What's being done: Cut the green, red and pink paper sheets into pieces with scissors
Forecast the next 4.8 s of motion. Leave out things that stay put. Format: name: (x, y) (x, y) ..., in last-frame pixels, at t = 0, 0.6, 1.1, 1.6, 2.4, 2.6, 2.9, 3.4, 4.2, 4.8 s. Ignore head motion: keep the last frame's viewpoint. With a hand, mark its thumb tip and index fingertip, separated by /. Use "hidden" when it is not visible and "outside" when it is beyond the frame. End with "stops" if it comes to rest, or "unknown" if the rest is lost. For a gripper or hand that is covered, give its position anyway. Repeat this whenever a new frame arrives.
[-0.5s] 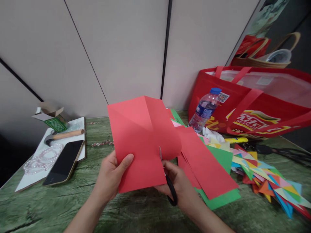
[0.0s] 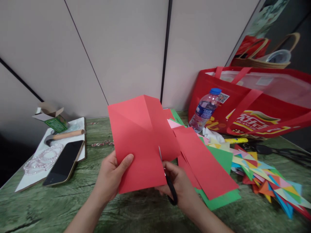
black-handled scissors: (166, 175) (169, 177) (169, 177) (168, 175) (168, 174) (165, 177) (162, 177) (161, 169) stops
red paper sheet: (144, 144) (148, 146) (150, 147) (149, 147) (144, 147) (142, 149) (140, 159) (144, 161) stops
left hand: (134, 155)/(134, 150) (137, 157)/(137, 152) (139, 158)/(138, 152) (138, 157)/(138, 152) (134, 159)/(135, 151) (122, 151)/(125, 138) (126, 150)/(124, 145) (130, 153)/(129, 151) stops
right hand: (147, 189)/(153, 173) (151, 188)/(154, 169) (151, 181)/(155, 170) (151, 181)/(155, 172) (151, 178)/(155, 174) (150, 182)/(153, 178) (146, 187)/(147, 177) (148, 184)/(151, 174) (148, 186)/(151, 176) (148, 182)/(151, 178)

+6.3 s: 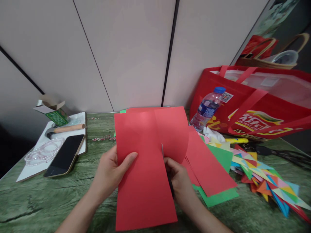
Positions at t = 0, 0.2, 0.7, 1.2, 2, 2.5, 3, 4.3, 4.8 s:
red paper sheet: (148, 162) (148, 162) (148, 162) (148, 167) (148, 167) (147, 167) (143, 168) (144, 175) (144, 174)
left hand: (136, 152)/(135, 148) (136, 152)/(135, 149) (136, 152)/(135, 149) (141, 156)/(139, 153) (139, 156)/(138, 154) (141, 155)/(139, 152) (131, 149)/(132, 150) (140, 156)/(139, 164) (140, 156)/(140, 163)

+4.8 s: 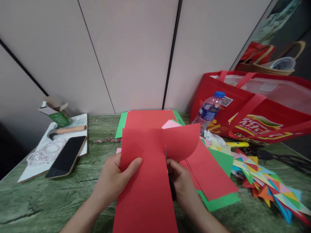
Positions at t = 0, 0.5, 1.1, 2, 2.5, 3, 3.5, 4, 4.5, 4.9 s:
red paper sheet: (146, 176) (146, 177) (147, 176) (146, 181) (144, 181) (144, 181) (145, 185) stops
left hand: (143, 158)/(142, 165) (142, 158)/(142, 164) (143, 162)/(141, 170) (142, 158)/(139, 169) (141, 159)/(139, 171) (142, 160)/(139, 173) (144, 164)/(138, 181) (144, 166)/(138, 184) stops
right hand: (153, 176)/(159, 172) (155, 175)/(158, 172) (155, 176)/(157, 167) (153, 178)/(158, 171) (154, 179)/(159, 175) (155, 178)/(159, 175) (157, 179)/(162, 174) (160, 177)/(162, 171) (162, 178)/(162, 173) (163, 178)/(163, 171)

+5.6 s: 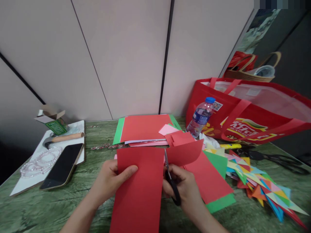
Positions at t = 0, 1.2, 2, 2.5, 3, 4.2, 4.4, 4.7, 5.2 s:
black-handled scissors: (170, 176) hidden (181, 162) (176, 167) (215, 152) (180, 153) (176, 157) stops
red paper sheet: (139, 189) (136, 177) (166, 203) (158, 184) (203, 167) (211, 176) stops
red paper half-sheet: (185, 153) (176, 193) (174, 205) (162, 187) (205, 169) (212, 178) stops
pink paper sheet: (116, 160) (116, 160) (116, 160) (116, 160) (116, 160) (135, 139) (137, 146) (143, 153) (148, 158)
left hand: (137, 169)/(137, 178) (126, 153)/(129, 150) (164, 189)/(155, 164) (141, 158)/(139, 150) (137, 190)/(141, 155) (124, 151)/(128, 155) (127, 150)/(131, 148) (132, 153)/(136, 149) (141, 159)/(133, 144)

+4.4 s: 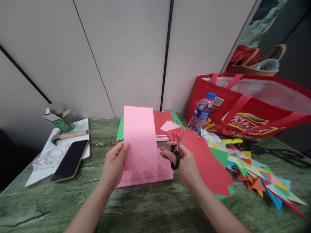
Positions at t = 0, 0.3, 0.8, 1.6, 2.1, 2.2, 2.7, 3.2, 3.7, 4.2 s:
black-handled scissors: (177, 150) (175, 152) (176, 151) (181, 149) (188, 151) (189, 155) (182, 148) (189, 143) (190, 142) (190, 141)
pink paper sheet: (140, 139) (146, 146) (150, 151) (162, 147) (162, 152) (163, 155) (148, 133) (153, 140) (151, 140) (134, 125)
left hand: (130, 144)/(134, 142) (135, 147)/(139, 143) (144, 152)/(136, 139) (164, 196)/(172, 174) (149, 173)/(153, 148) (145, 170)/(153, 150) (141, 153)/(134, 138) (125, 150)/(134, 146) (134, 152)/(139, 148) (124, 141)/(125, 140)
right hand: (164, 150)/(168, 145) (162, 155)/(164, 147) (163, 155)/(167, 148) (166, 151)/(170, 146) (170, 155)/(173, 147) (170, 156)/(174, 146) (170, 148)/(172, 140) (176, 146)/(177, 137) (177, 145)/(179, 137) (177, 143)/(179, 136)

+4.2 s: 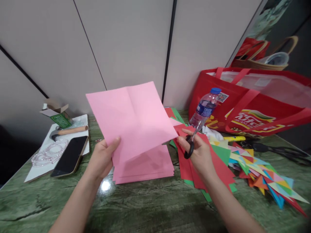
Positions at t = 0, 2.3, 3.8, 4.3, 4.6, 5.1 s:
black-handled scissors: (192, 138) (161, 172) (160, 173) (160, 172) stops
right hand: (178, 140)/(180, 133) (150, 181)/(147, 168) (149, 183)/(147, 169) (148, 181)/(147, 169) (148, 181)/(146, 170) (148, 181)/(147, 171)

